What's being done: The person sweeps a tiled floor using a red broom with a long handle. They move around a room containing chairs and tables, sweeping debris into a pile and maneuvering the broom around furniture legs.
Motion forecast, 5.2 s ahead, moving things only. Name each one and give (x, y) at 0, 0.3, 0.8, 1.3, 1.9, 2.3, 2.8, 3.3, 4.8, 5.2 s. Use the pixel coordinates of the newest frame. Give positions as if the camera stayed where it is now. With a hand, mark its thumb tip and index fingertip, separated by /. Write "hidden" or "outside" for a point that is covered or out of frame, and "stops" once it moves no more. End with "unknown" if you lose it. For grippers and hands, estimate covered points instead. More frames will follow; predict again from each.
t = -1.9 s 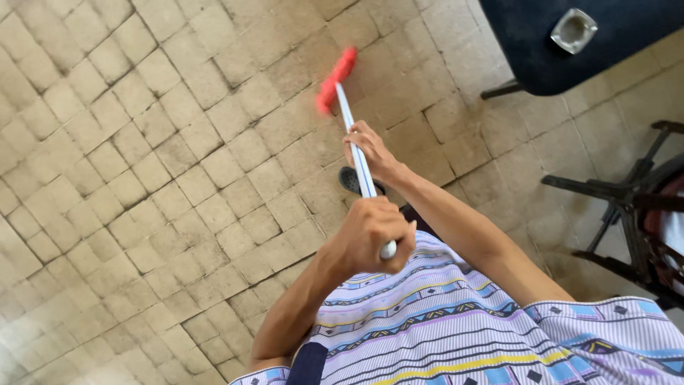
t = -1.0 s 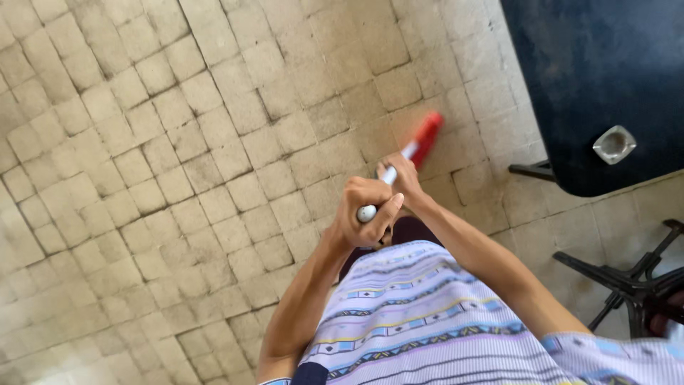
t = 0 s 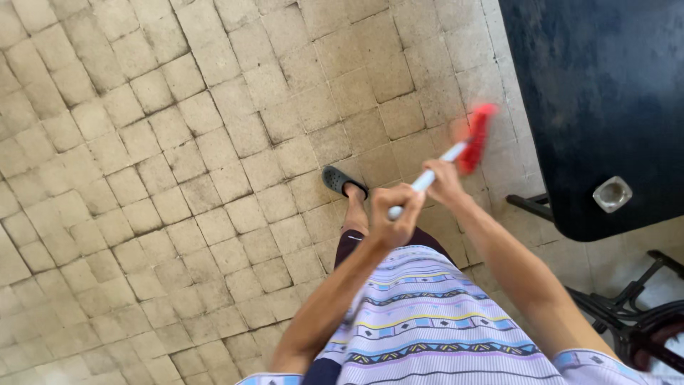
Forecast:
red broom with long white handle: (441, 163) (333, 125) (456, 136) (422, 19) (371, 12) (421, 69) (205, 46) (254, 134) (131, 69) (107, 31)
left hand: (420, 193)/(415, 211) (299, 172)/(289, 196) (437, 80)/(421, 102) (369, 21)/(361, 45) outside/(296, 22) (351, 11)/(362, 45) (104, 37)/(135, 75) (159, 100)/(177, 126) (94, 58)/(101, 71) (171, 52)/(142, 34)
right hand: (423, 175)/(423, 169) (337, 145)/(341, 142) (445, 144)/(449, 146) (397, 68)/(396, 63) (375, 84)/(378, 76) (408, 98)/(411, 101) (248, 82)/(251, 72) (282, 146)/(291, 145) (182, 70)/(197, 84) outside

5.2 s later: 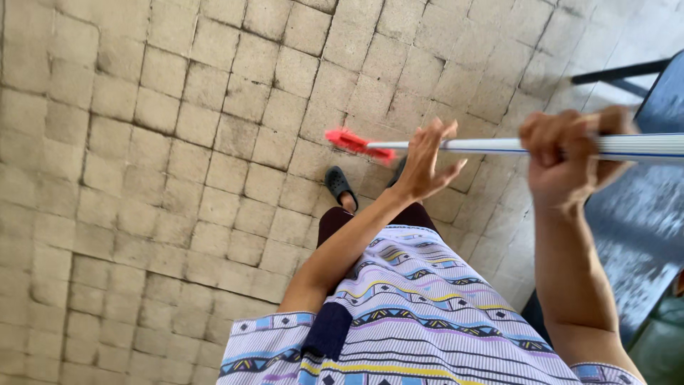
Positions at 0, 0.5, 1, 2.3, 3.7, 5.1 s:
red broom with long white handle: (470, 145) (439, 135) (464, 134) outside outside outside
left hand: (462, 160)/(456, 131) (411, 145)/(402, 152) (451, 124)/(448, 139) (511, 22)/(503, 29) outside outside
right hand: (582, 122)/(583, 139) (590, 14)/(570, 27) (579, 139)/(574, 167) outside/(649, 16) outside outside

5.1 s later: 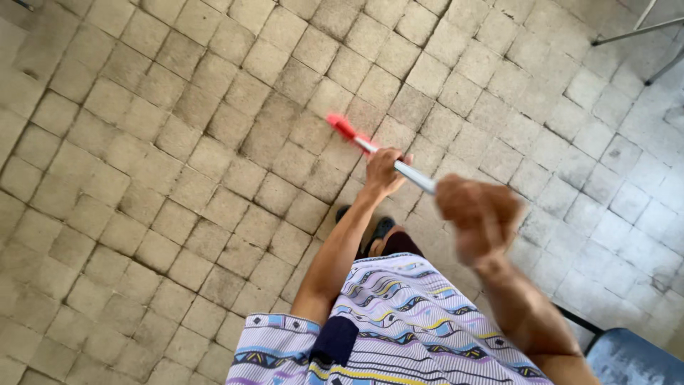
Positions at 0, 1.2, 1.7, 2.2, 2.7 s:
red broom with long white handle: (393, 164) (374, 15) (210, 54) outside outside
left hand: (411, 158)/(399, 166) (397, 47)/(388, 56) (246, 81)/(239, 87) outside/(309, 2) outside
right hand: (478, 189)/(468, 216) (368, 20)/(384, 43) outside/(263, 12) outside outside

